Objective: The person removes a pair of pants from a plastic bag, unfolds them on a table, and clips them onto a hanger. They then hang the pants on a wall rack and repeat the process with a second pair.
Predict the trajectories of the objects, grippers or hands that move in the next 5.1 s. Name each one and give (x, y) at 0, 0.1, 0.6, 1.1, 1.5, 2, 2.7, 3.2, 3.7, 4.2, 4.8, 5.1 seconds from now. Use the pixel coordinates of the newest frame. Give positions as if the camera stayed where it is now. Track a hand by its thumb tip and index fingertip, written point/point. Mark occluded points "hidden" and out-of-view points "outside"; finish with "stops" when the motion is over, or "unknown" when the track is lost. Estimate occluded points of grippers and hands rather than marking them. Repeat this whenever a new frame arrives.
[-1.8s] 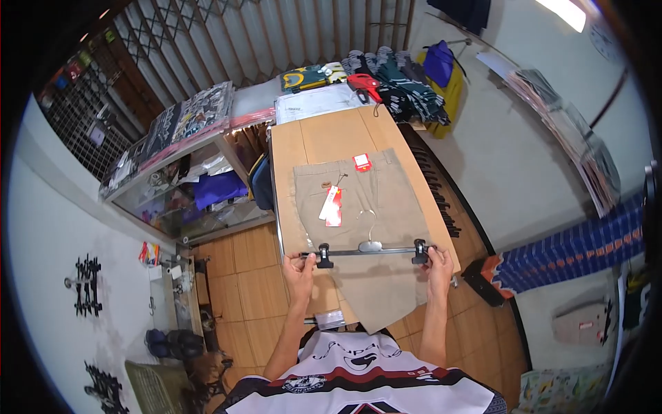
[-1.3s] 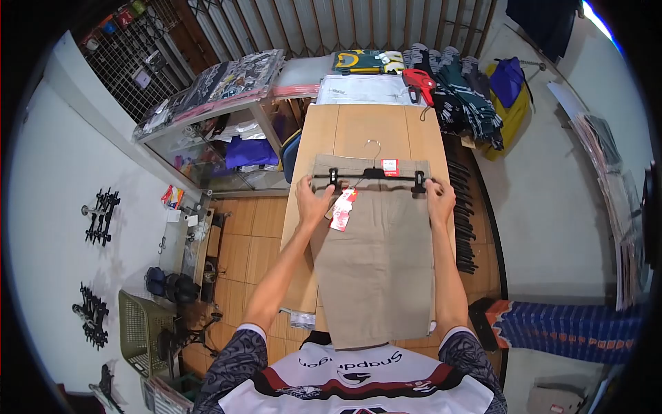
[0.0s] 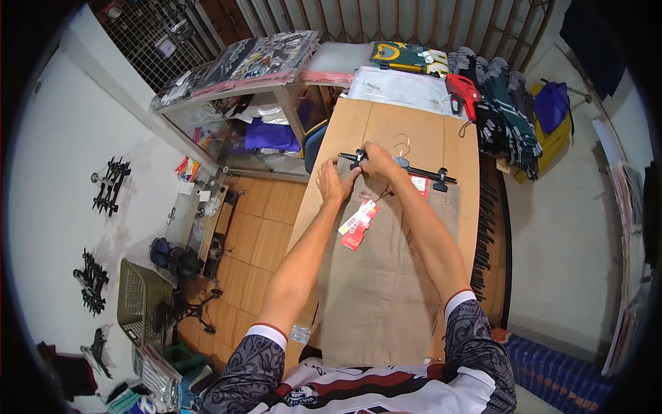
black clip hanger: (400, 168) (401, 165) (404, 159) (403, 164) (402, 168) (402, 166) (395, 163) (424, 164) (395, 157) (397, 163) (418, 179) (409, 280)
khaki pants with red tags: (381, 264) (382, 264) (380, 263) (380, 263) (378, 266) (388, 267) (393, 268) (393, 267) (396, 269) (391, 267) (386, 285) (366, 339)
left hand: (358, 170)/(337, 161) (357, 168)/(338, 162) (346, 160)/(340, 164) (345, 159)/(339, 164) (342, 163)/(334, 157) (345, 168)/(343, 164) (456, 158)/(446, 162) (466, 148)/(443, 162) (465, 143)/(446, 155) (445, 174)/(438, 158) (347, 186)/(348, 181) (300, 287)/(304, 280)
right hand: (362, 164)/(364, 152) (363, 159)/(365, 147) (364, 134)/(367, 136) (360, 144)/(364, 146) (366, 156)/(370, 145) (439, 198)/(463, 193) (447, 197)/(450, 190) (455, 191)/(452, 189) (456, 191)/(453, 189) (451, 196)/(461, 190) (465, 231)/(471, 218) (454, 353)/(468, 340)

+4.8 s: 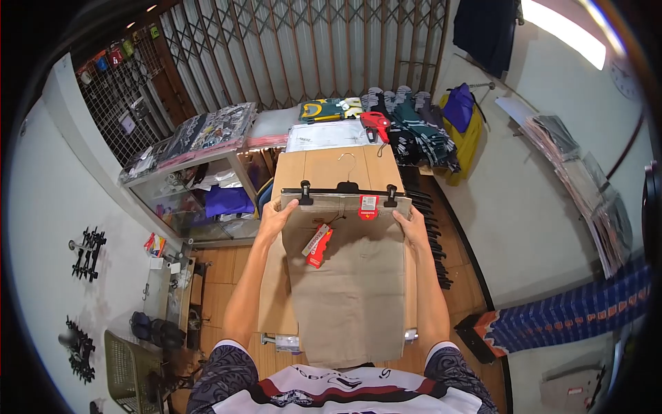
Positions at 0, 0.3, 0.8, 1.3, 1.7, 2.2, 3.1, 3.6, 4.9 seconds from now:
black clip hanger: (348, 189) (354, 248) (413, 410) outside hidden hidden hidden hidden hidden
khaki pants with red tags: (348, 274) (350, 301) (376, 391) outside outside outside outside (562, 409) (568, 387)
left hand: (296, 201)/(296, 199) (276, 259)/(278, 258) (334, 399)/(339, 392) outside outside unknown
right hand: (393, 211)/(396, 202) (416, 287)/(423, 274) outside unknown

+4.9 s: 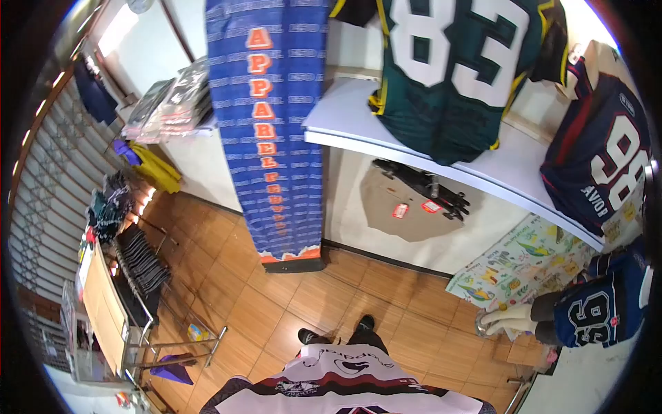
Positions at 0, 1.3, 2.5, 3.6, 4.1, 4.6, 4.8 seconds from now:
folded beige pants: (152, 122) (152, 122) (147, 109) (145, 117) (139, 158) (130, 230) (122, 260)
clear plastic zip bag: (151, 125) (151, 125) (147, 116) (147, 124) (141, 166) (135, 236) (129, 265)
left hand: (291, 360)/(293, 364) (188, 276)/(190, 276) (136, 129)/(135, 124) (134, 131)/(134, 125) (125, 171)/(126, 169) (119, 246)/(118, 243) (115, 278)/(113, 275)
right hand: (389, 355)/(385, 359) (277, 280)/(278, 284) (143, 128)/(146, 120) (142, 131)/(145, 122) (145, 165)/(150, 153) (145, 230)/(143, 216) (136, 256)/(133, 244)

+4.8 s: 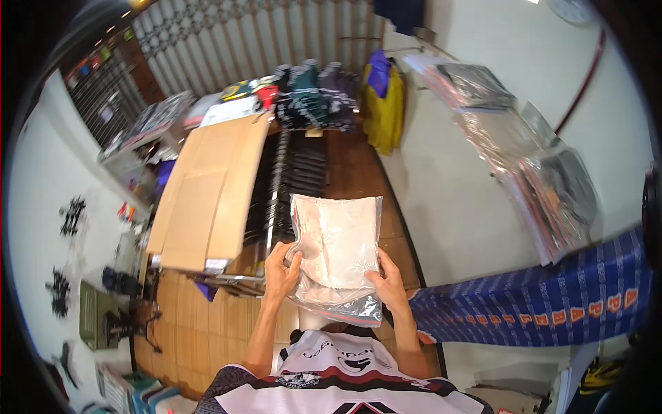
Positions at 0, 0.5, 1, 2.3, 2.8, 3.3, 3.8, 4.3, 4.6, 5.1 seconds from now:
folded beige pants: (336, 248) (208, 301) (185, 279) (188, 200) stops
clear plastic zip bag: (336, 259) (214, 310) (189, 287) (188, 207) (184, 207) (192, 209) (186, 210) stops
left hand: (299, 254)/(298, 245) (183, 313)/(181, 306) (162, 288)/(161, 283) (170, 209)/(166, 204) (165, 218)/(162, 206) (166, 228)/(165, 218) (186, 245)/(188, 238) stops
right hand: (367, 274)/(372, 247) (240, 316)/(236, 290) (208, 289)/(210, 269) (199, 214)/(211, 202) (196, 242)/(206, 235) (198, 249)/(210, 247) (198, 247)/(208, 248) (196, 248)/(205, 246) stops

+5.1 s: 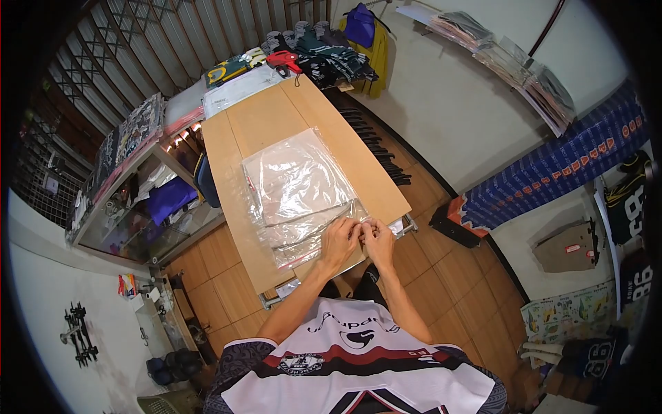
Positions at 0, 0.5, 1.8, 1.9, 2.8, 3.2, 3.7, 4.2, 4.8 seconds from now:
folded beige pants: (299, 186) (299, 186) (299, 186) (299, 186) (299, 186) (299, 186) (299, 186) (303, 182) (317, 211)
left hand: (359, 226)/(357, 224) (358, 224)/(356, 223) (334, 238)/(331, 228) (328, 246)/(325, 235) (301, 254)/(296, 245) (268, 216)/(259, 212) (295, 223)/(282, 211) (271, 167)/(251, 158) (272, 162)/(253, 159)
right hand: (366, 223)/(364, 225) (366, 222)/(367, 225) (348, 232)/(354, 237) (339, 239)/(347, 243) (326, 249)/(332, 253) (328, 249)/(334, 252) (328, 245)/(327, 229) (323, 230)/(318, 219) (340, 260)/(340, 258)

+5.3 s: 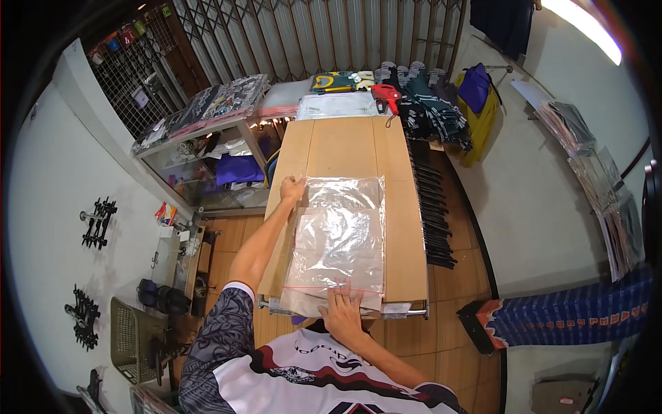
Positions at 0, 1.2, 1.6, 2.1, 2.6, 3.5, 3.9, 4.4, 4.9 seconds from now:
clear plastic zip bag: (338, 236) (293, 153) (134, 228) (149, 282) (155, 227) (197, 138) (226, 112) (270, 77) (286, 79)
left hand: (304, 178)/(295, 176) (234, 68)/(240, 70) (94, 201)/(101, 199) (108, 253)/(113, 252) (130, 206)/(133, 207) (182, 118)/(185, 119) (216, 99)/(219, 100) (254, 60)/(257, 64) (278, 63)/(280, 66)
right hand: (320, 308)/(330, 288) (317, 296)/(331, 271) (260, 268)/(273, 254) (184, 260)/(185, 261) (190, 199)/(190, 204) (229, 135)/(230, 136) (253, 96)/(256, 98) (298, 61)/(302, 63) (283, 78)/(289, 70)

